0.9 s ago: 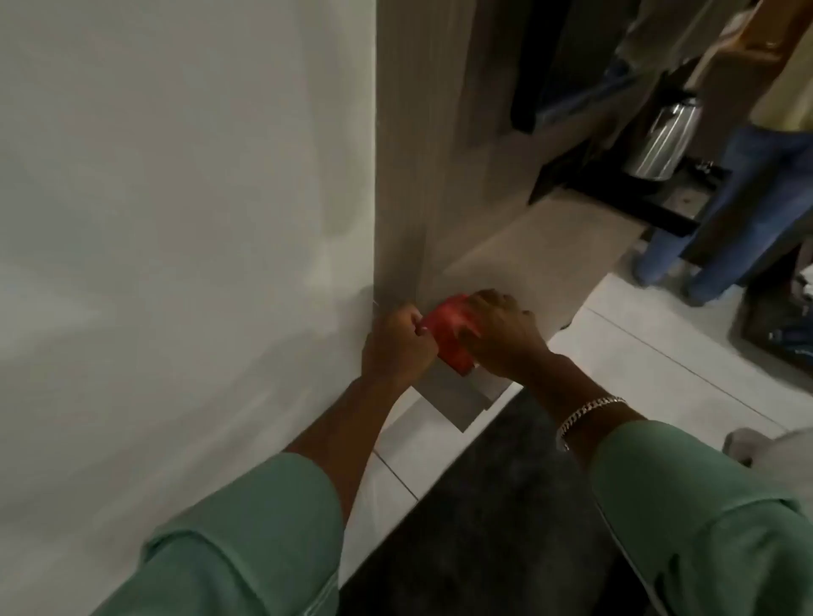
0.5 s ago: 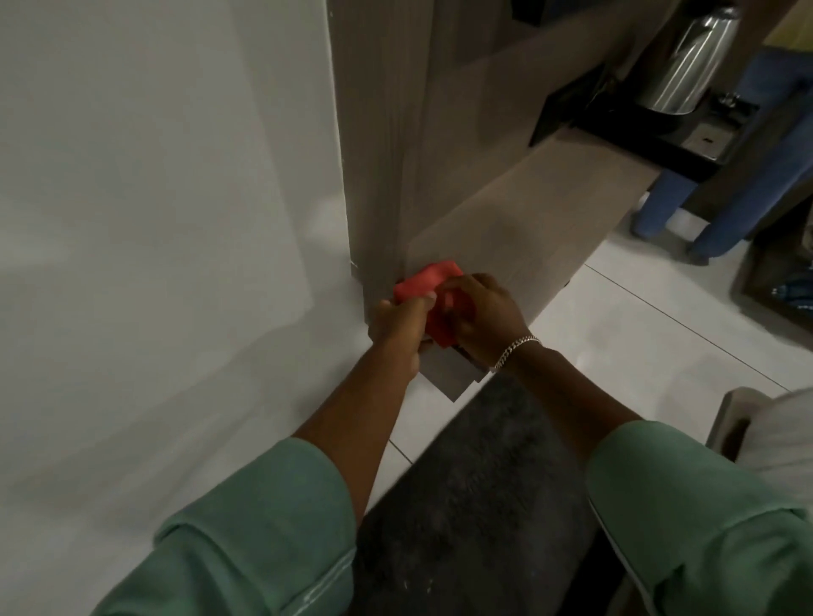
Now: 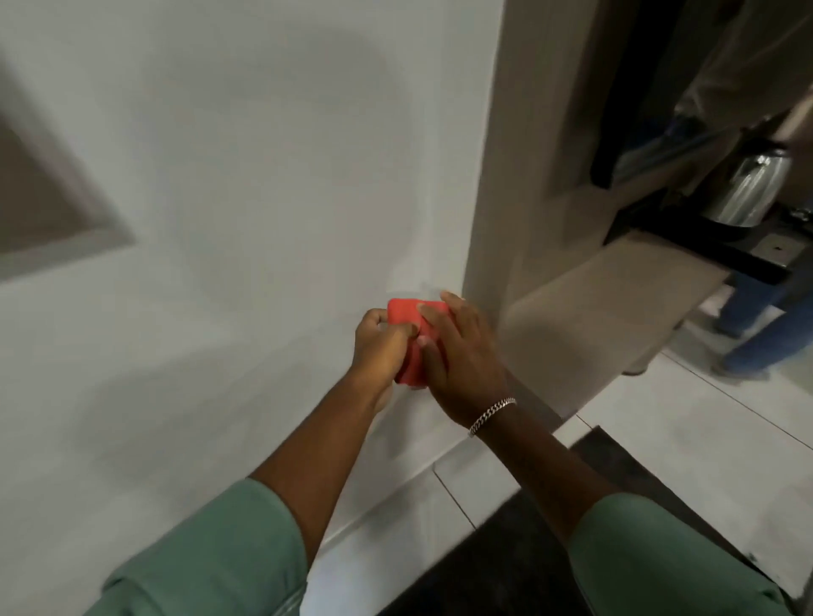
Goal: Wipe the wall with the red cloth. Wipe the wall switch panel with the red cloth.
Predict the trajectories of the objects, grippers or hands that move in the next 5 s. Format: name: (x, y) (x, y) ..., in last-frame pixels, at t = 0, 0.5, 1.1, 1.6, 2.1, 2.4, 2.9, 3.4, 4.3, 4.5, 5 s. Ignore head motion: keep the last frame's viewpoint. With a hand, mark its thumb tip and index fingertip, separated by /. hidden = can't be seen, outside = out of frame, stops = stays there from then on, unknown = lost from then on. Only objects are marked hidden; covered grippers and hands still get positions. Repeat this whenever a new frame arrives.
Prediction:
red cloth: (414, 335) outside hidden hidden hidden hidden hidden outside outside outside hidden
left hand: (404, 322)/(403, 314) outside unknown
right hand: (415, 334)/(416, 304) outside unknown

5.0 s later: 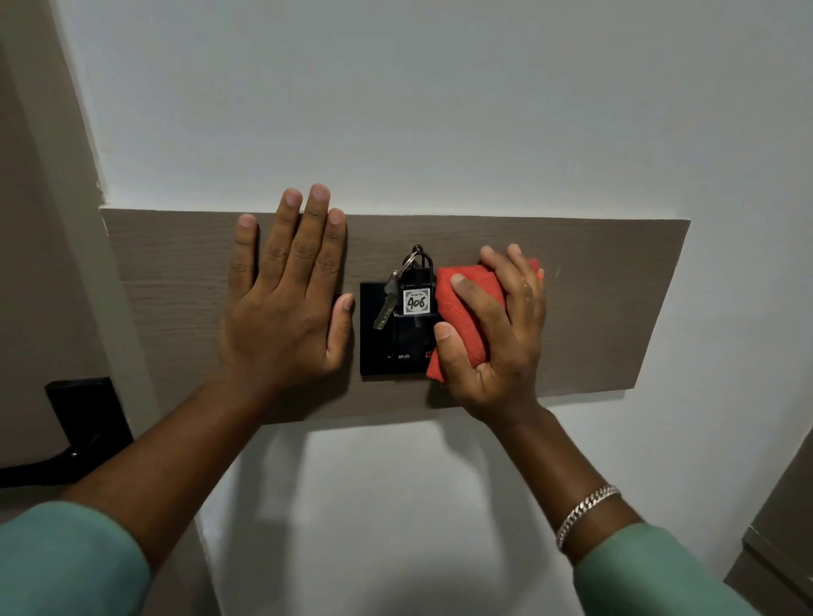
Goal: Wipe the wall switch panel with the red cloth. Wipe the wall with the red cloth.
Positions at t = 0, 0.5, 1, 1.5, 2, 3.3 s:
red cloth: (470, 315) (513, 309) (427, 339) (475, 317) (464, 348) outside
left hand: (345, 286)/(326, 203) (344, 285)/(326, 202) (346, 288)/(326, 204) (346, 291)/(326, 207) (338, 319)/(325, 235) outside/(811, 452)
right hand: (446, 317)/(459, 279) (507, 317)/(504, 280) (399, 345)/(424, 291) (475, 313)/(503, 268) (435, 366)/(457, 302) outside

